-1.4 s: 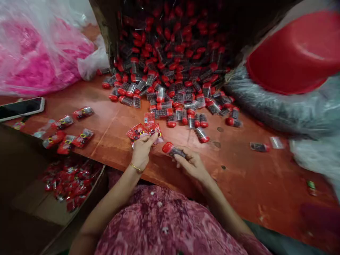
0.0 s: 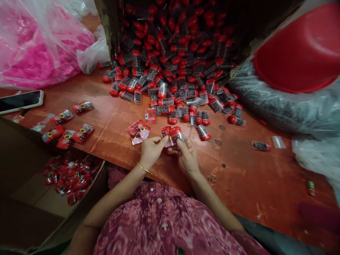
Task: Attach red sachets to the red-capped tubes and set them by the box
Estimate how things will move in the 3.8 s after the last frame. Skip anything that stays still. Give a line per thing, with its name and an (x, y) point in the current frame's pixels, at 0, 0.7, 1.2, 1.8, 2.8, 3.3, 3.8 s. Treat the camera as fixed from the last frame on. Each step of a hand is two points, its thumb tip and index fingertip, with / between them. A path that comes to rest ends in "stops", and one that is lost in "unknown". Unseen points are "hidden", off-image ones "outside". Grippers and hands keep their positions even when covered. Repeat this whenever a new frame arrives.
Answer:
red-capped tube: (178, 137) (183, 140) (174, 145) (163, 139) (116, 137) (91, 137) (91, 137)
red printed sachet: (167, 135) (159, 132) (161, 136) (154, 132) (111, 137) (89, 139) (89, 139)
red-capped tube: (203, 132) (203, 132) (203, 132) (203, 132) (195, 133) (184, 138) (187, 136)
red printed sachet: (150, 115) (150, 115) (150, 115) (150, 115) (150, 115) (148, 115) (164, 122)
left hand: (167, 135)/(162, 148) (160, 129)/(157, 135) (161, 132)/(159, 138) (165, 134)/(162, 138) (91, 124)/(105, 124) (151, 116)/(146, 113) (166, 124)/(160, 125)
right hand: (177, 141)/(178, 140) (185, 142)/(184, 142) (177, 145)/(176, 147) (165, 142)/(163, 146) (199, 137)/(194, 131) (186, 141)/(182, 139) (165, 130)/(161, 129)

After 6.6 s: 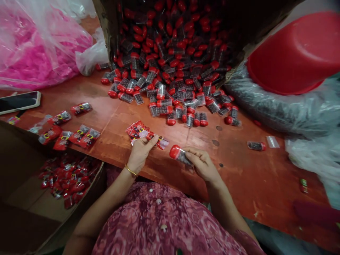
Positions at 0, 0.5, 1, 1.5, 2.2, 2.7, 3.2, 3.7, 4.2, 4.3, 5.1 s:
red-capped tube: (181, 155) (172, 154) (167, 142) (158, 139) (115, 129) (91, 123) stops
red printed sachet: (157, 140) (160, 143) (157, 133) (152, 132) (112, 126) (87, 122) stops
red-capped tube: hidden hidden hidden (183, 115) (172, 120) (174, 140) (174, 140) (174, 140) hidden hidden hidden
red printed sachet: hidden hidden hidden hidden hidden (138, 128) (139, 128) (147, 121) (154, 123) (152, 125) (148, 127)
left hand: (161, 136)/(159, 141) (165, 140)/(162, 143) (166, 140)/(163, 139) (161, 134)/(159, 137) (98, 125)/(105, 127) (142, 132)/(143, 129) (140, 131)/(142, 127) (143, 126)/(143, 127) (146, 130)/(142, 136) (144, 128)/(139, 128) (152, 131)/(146, 138)
right hand: (184, 152)/(177, 155) (174, 152)/(169, 155) (172, 142)/(170, 143) (167, 143)/(165, 141) (167, 127)/(167, 121) (170, 144)/(171, 139) (151, 134)/(150, 131) (149, 128)/(150, 136) (158, 125)/(160, 134) (159, 125)/(160, 135) (171, 135)/(163, 130)

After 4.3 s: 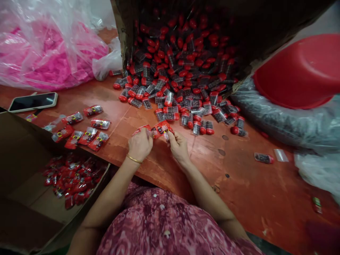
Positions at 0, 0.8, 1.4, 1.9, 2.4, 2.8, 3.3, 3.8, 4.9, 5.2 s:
red-capped tube: hidden hidden (178, 140) (173, 136) (179, 139) (179, 142) (176, 146) (172, 147) (168, 139) (160, 139)
red printed sachet: (160, 130) (156, 132) (160, 133) (159, 134) (158, 133) (160, 132) (159, 134) (160, 135) (158, 132) (149, 132)
left hand: (152, 132)/(146, 132) (160, 136)/(153, 143) (164, 135)/(154, 144) (166, 136)/(161, 143) (161, 129)/(155, 139) (160, 128)/(159, 134) (161, 131)/(159, 137) (164, 133)/(162, 139) (167, 134)/(166, 137) (163, 132)/(160, 136)
right hand: (168, 131)/(168, 140) (179, 141)/(171, 135) (177, 143)/(175, 144) (167, 137)/(171, 136) (182, 138)/(175, 140) (180, 148)/(176, 138) (178, 152)/(173, 140) (175, 152)/(171, 141) (167, 145)/(166, 133) (168, 145)/(166, 140)

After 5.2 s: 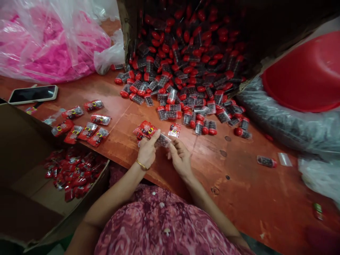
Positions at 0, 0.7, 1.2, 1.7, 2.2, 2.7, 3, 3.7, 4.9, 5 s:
red-capped tube: (160, 138) (162, 136) (103, 119) (76, 121) stops
red printed sachet: (149, 130) (157, 131) (96, 118) (72, 124) stops
red-capped tube: hidden (193, 121) (194, 133) (195, 141) (196, 143) (196, 143) (196, 143) (190, 156) (183, 158) (181, 155)
red printed sachet: (174, 130) (174, 130) (174, 130) (176, 129) (178, 130) (174, 138) (174, 140) (175, 141) (171, 143) (173, 141)
left hand: (164, 131)/(161, 134) (167, 135)/(168, 145) (109, 115)/(121, 118) (178, 135)/(180, 130) (177, 137)/(179, 132) (179, 142)/(175, 145) (176, 141)/(171, 143) (175, 139)/(170, 144) (180, 145)/(174, 144) (180, 145)/(174, 141)
right hand: (169, 144)/(166, 139) (171, 138)/(169, 142) (180, 124)/(181, 124) (195, 146)/(196, 139) (179, 138)/(173, 139) (178, 142)/(176, 150) (178, 143)/(174, 150) (195, 157)/(186, 157) (186, 156)/(180, 160) (185, 154)/(178, 157)

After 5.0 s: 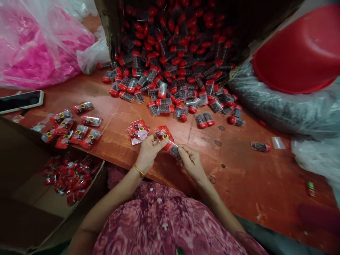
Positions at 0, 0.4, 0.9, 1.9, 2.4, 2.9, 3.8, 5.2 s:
red-capped tube: (173, 149) (168, 142) (160, 135) (87, 113) stops
red printed sachet: (164, 136) (161, 133) (155, 127) (83, 113) stops
red-capped tube: (201, 121) (201, 121) (201, 121) (181, 135) (178, 136) (175, 139) (175, 140) (164, 147)
red printed sachet: hidden hidden hidden (139, 126) (138, 125) (144, 120) (148, 133) (152, 136)
left hand: (171, 140)/(165, 136) (169, 139)/(164, 137) (163, 134)/(161, 134) (137, 126)/(135, 121) (138, 127)/(139, 126) (141, 125)/(142, 122) (148, 129)/(146, 131) (158, 137)/(154, 135)
right hand: (177, 148)/(171, 152) (174, 144)/(168, 143) (164, 140)/(167, 138) (187, 140)/(182, 132) (164, 140)/(160, 137) (148, 124)/(148, 131) (181, 146)/(175, 142) (169, 146)/(163, 149)

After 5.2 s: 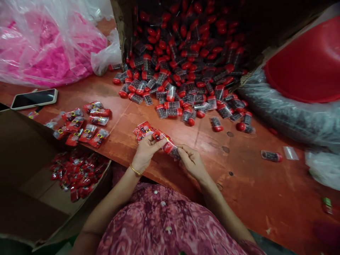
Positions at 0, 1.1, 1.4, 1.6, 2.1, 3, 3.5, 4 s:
red-capped tube: (172, 150) (162, 139) (158, 136) (144, 132) (100, 117) stops
red printed sachet: (161, 138) (154, 129) (154, 130) (138, 126) (95, 120) stops
red-capped tube: (188, 118) (188, 118) (188, 118) (188, 118) (186, 141) (188, 141) (188, 141) (184, 143)
red printed sachet: hidden hidden hidden hidden (146, 128) (156, 128) (155, 136) (155, 136)
left hand: (168, 140)/(163, 137) (165, 134)/(166, 139) (164, 135)/(165, 137) (142, 128)/(148, 131) (148, 128)/(146, 123) (152, 131)/(153, 131) (155, 130)/(153, 134) (155, 130)/(154, 133)
right hand: (177, 149)/(170, 152) (167, 144)/(168, 142) (161, 141)/(166, 144) (165, 132)/(169, 132) (182, 141)/(185, 135) (159, 129)/(159, 137) (174, 138)/(168, 140) (186, 147)/(183, 140)

